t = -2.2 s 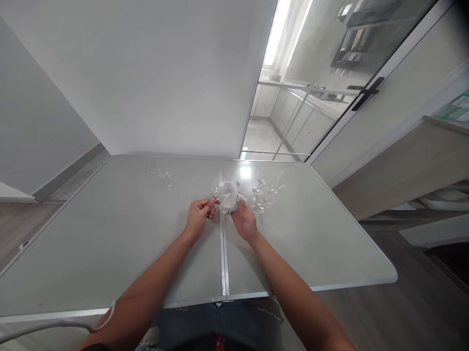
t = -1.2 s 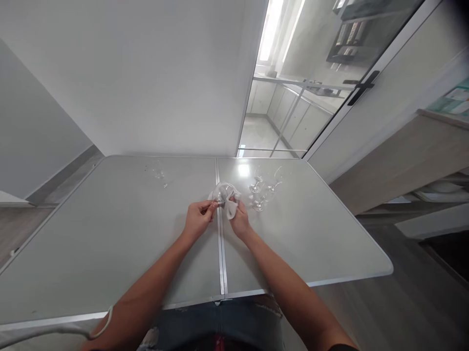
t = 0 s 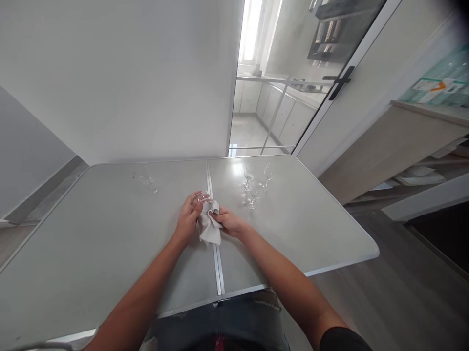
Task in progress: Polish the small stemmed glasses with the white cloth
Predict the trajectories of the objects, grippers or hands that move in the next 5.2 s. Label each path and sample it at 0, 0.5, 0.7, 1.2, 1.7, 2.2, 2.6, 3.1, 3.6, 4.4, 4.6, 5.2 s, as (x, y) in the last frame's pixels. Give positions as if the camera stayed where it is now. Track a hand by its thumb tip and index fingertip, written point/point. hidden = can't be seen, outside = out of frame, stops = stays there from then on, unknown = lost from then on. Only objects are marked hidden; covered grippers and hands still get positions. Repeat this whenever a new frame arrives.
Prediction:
white cloth: (208, 215) (209, 229) (203, 217) (205, 225) (205, 223) (212, 205) (222, 200) (219, 203) (216, 208) (213, 227) (213, 231) (282, 221)
small clear stemmed glass: (204, 203) (204, 202) (199, 201) (200, 202) (201, 202) (187, 200) (198, 206) (197, 207) (182, 200) (195, 204) (198, 206) (274, 198)
left hand: (201, 200)/(203, 193) (199, 203)/(201, 192) (198, 203)/(195, 189) (198, 205)/(197, 190) (195, 203)/(196, 190) (193, 207)/(180, 188) (210, 218)/(200, 198) (208, 216)/(198, 197) (198, 205)/(183, 190) (198, 206)/(196, 192) (199, 214)/(201, 194) (194, 201)/(197, 217)

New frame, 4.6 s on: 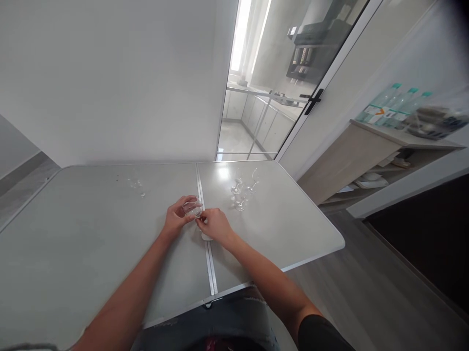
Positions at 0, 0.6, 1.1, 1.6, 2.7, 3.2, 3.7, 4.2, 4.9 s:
white cloth: (206, 233) (269, 221) (265, 217) (274, 235) (225, 245) (199, 213) (196, 208) (194, 204) (198, 209)
small clear stemmed glass: (193, 209) (263, 200) (258, 197) (261, 202) stops
small clear stemmed glass: (138, 187) (138, 187) (138, 187) (138, 187) (157, 182) (168, 194) (179, 197) (185, 208) (191, 210)
left hand: (193, 216)/(194, 197) (188, 204)/(190, 219) (190, 205)/(191, 220) (181, 201)/(185, 208) (161, 188)/(156, 185) (171, 201)/(165, 192) (175, 204)/(171, 195) (183, 215)/(183, 205) (189, 215)/(189, 208)
right hand: (198, 220)/(199, 224) (267, 202)/(267, 206) (261, 201)/(262, 206) (275, 212)/(274, 216) (237, 235)/(230, 231) (212, 203)/(208, 203) unknown

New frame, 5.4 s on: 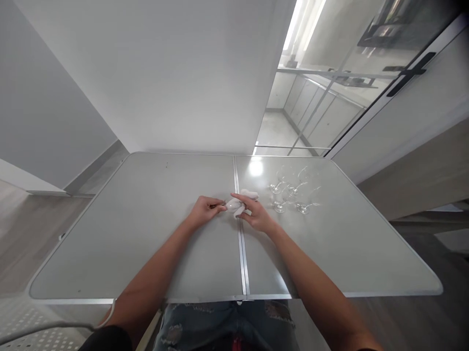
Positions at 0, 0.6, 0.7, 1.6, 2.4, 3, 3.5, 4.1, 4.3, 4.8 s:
white cloth: (240, 203) (246, 206) (245, 206) (249, 200) (242, 203) (262, 197) (234, 220) (232, 218) (241, 215) (241, 195)
small clear stemmed glass: (231, 206) (234, 208) (234, 209) (239, 203) (236, 205) (233, 200) (229, 214) (231, 212) (237, 213) (239, 197)
left hand: (226, 206)/(222, 209) (229, 212)/(224, 217) (228, 210)/(222, 219) (232, 209)/(231, 208) (229, 209)/(229, 203) (226, 205)/(225, 201) (227, 215)/(223, 219) (229, 220)/(224, 222) (231, 218)/(229, 220) (234, 204)/(231, 213)
right hand: (238, 214)/(232, 195) (240, 219)/(232, 198) (241, 219)/(232, 199) (242, 212)/(242, 189) (238, 213)/(237, 191) (261, 204)/(258, 195) (234, 213)/(232, 206) (233, 222)/(233, 208) (239, 208)/(239, 217) (247, 196)/(238, 209)

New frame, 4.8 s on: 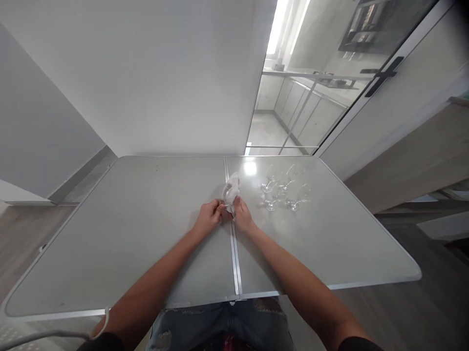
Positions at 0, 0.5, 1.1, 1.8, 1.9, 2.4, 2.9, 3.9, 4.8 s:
white cloth: (232, 195) (234, 201) (222, 208) (220, 219) (226, 222) (223, 226) (222, 225) (228, 198) (227, 200)
small clear stemmed glass: (229, 197) (225, 195) (224, 200) (215, 199) (216, 200) (216, 199) (216, 199) (209, 197) (207, 197)
right hand: (237, 196)/(229, 210) (239, 194)/(231, 201) (224, 205)/(223, 204) (223, 211)/(223, 213) (223, 211)/(221, 215) (224, 212)/(223, 215) (223, 209)/(223, 213) (233, 195)/(231, 192) (231, 198)/(227, 193)

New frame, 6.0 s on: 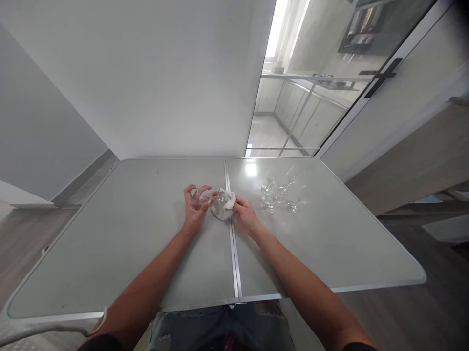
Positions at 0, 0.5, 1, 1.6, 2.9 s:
white cloth: (224, 204) (225, 213) (233, 226) (328, 219) (210, 225)
small clear stemmed glass: (202, 196) (210, 198) (224, 204) (332, 197) (311, 194)
left hand: (209, 203)/(198, 190) (213, 207)/(205, 191) (208, 209)/(211, 191) (217, 205)/(207, 216) (212, 199)/(206, 211)
right hand: (230, 201)/(226, 199) (222, 208)/(222, 200) (232, 212)/(230, 212) (325, 195)/(322, 200) (212, 197)/(212, 207)

